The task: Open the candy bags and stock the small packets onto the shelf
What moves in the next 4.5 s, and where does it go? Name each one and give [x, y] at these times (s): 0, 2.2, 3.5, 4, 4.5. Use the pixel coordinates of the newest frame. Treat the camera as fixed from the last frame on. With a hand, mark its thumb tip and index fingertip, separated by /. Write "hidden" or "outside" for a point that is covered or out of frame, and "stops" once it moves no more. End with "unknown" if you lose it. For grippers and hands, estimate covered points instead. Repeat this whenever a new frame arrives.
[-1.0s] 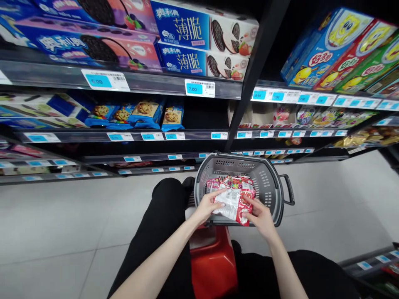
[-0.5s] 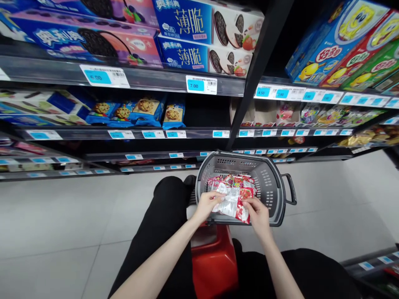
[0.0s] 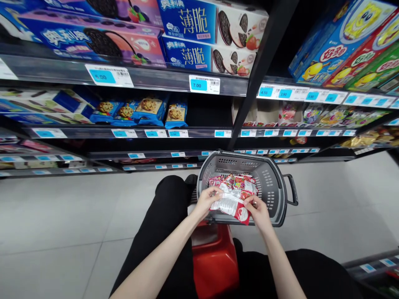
red and white candy bag: hidden [242, 196] [229, 195] [229, 199] [229, 201]
left hand: [224, 197]/[221, 195] [223, 217]/[224, 215] [222, 199]/[221, 182] [221, 197]/[223, 194] [221, 195]/[223, 196]
right hand: [244, 202]/[246, 204] [243, 194]/[244, 192] [242, 199]/[245, 183] [239, 200]/[238, 191] [241, 199]/[238, 197]

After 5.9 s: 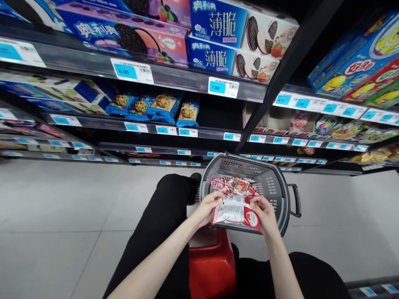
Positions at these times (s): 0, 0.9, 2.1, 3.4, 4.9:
red and white candy bag: [236, 213] [233, 198] hidden hidden hidden
left hand: [225, 203]/[224, 200] [227, 218]/[223, 226] [228, 222]/[229, 220] [234, 206]/[235, 190] [237, 202]/[235, 205]
right hand: [250, 203]/[251, 203] [242, 189]/[241, 190] [244, 197]/[246, 197] [253, 212]/[255, 198] [266, 205]/[263, 203]

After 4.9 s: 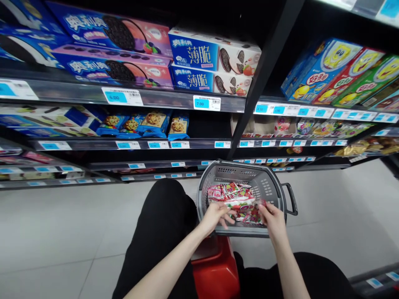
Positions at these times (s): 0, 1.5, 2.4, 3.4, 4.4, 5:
left hand: [231, 207]/[231, 210] [230, 227]/[234, 202] [227, 201]/[229, 191] [235, 216]/[230, 187] [228, 205]/[227, 209] [232, 212]/[234, 203]
right hand: [259, 206]/[257, 205] [248, 208]/[248, 209] [254, 216]/[254, 209] [257, 216]/[257, 203] [256, 206]/[256, 212] [262, 211]/[260, 205]

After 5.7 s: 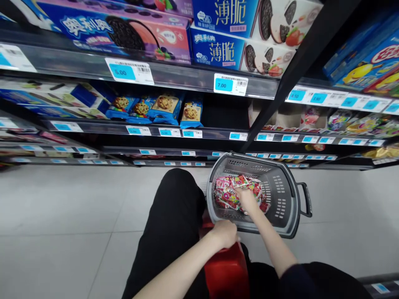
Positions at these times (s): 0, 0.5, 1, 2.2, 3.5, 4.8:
red and white candy bag: hidden hidden [251, 195] [255, 201] [254, 208] [238, 195]
left hand: [239, 238]/[232, 235] [243, 238]/[240, 229] [247, 216]/[237, 200] [251, 214]/[245, 189] [242, 201]/[241, 201] [243, 244]/[239, 234]

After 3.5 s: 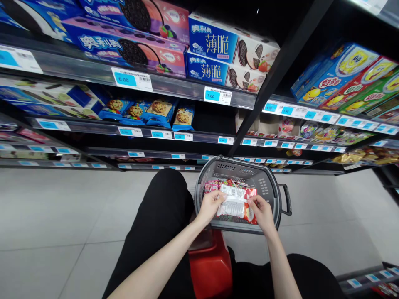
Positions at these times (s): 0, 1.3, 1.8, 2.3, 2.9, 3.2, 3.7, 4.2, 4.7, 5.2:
red and white candy bag: [237, 203] [225, 196] hidden hidden hidden hidden hidden hidden hidden hidden
red and white candy bag: hidden hidden hidden [245, 202] [232, 197] [233, 216] [238, 204] stops
left hand: [226, 197]/[226, 198] [227, 239]/[224, 231] [226, 237]/[224, 226] [227, 236]/[224, 225] [231, 198]/[232, 196] [235, 215]/[236, 203] [233, 204]/[227, 180] [234, 208]/[234, 197] [233, 203]/[232, 204] [232, 203]/[231, 203]
right hand: [248, 200]/[249, 203] [222, 195]/[222, 200] [238, 213]/[237, 213] [243, 207]/[243, 208] [234, 209]/[233, 202] [258, 206]/[254, 200] [252, 209]/[252, 200] [252, 212]/[250, 203] [252, 206]/[249, 208] [246, 215]/[247, 206]

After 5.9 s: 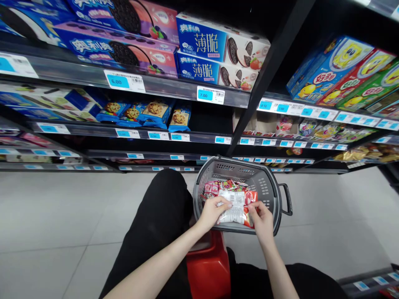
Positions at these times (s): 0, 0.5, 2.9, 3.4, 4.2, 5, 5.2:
red and white candy bag: [238, 208] [239, 210] [209, 203] [209, 203] hidden hidden hidden
left hand: [231, 205]/[230, 206] [229, 204]/[226, 200] [218, 226]/[219, 217] [225, 203]/[220, 197] [222, 193]/[217, 179] [226, 198]/[226, 190] [226, 198]/[227, 196]

